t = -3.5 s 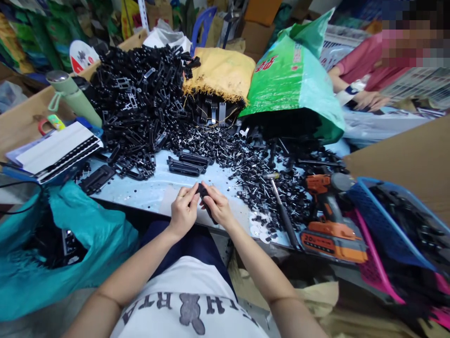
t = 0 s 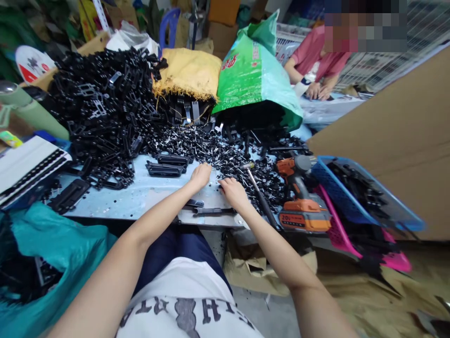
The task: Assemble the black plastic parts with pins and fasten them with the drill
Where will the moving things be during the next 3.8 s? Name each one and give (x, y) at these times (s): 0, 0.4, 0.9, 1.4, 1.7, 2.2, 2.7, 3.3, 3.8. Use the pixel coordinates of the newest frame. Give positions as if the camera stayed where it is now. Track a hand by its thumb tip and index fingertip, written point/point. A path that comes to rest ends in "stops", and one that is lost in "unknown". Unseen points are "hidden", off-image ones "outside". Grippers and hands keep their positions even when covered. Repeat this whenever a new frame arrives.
long black plastic lever: (214, 212) (214, 212) (214, 212) (214, 212) (214, 212) (206, 216) (203, 217) (200, 235) hidden
black plastic base with metal strip: (191, 204) (191, 204) (185, 206) (186, 205) (186, 206) (190, 206) (192, 212) (188, 231) hidden
left hand: (210, 170)/(210, 174) (164, 192)/(169, 191) (163, 198)/(173, 200) (168, 198)/(172, 199) (171, 201)/(176, 195) (189, 214)/(192, 200) (191, 210)/(184, 210) (183, 239)/(190, 209) (157, 147)/(150, 151)
right hand: (222, 191)/(221, 190) (215, 191)/(217, 190) (204, 202)/(204, 202) (202, 208)/(201, 205) (203, 213)/(199, 204) (204, 220)/(200, 205) (207, 222)/(221, 215) (171, 197)/(170, 191) (172, 128)/(180, 118)

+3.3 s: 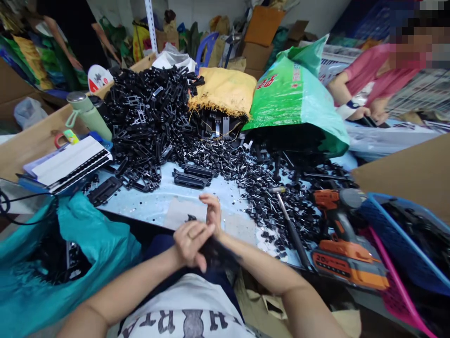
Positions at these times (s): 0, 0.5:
left hand: (205, 258)/(213, 225) (183, 156)/(176, 158)
right hand: (194, 209)/(193, 202) (200, 139)/(208, 130)

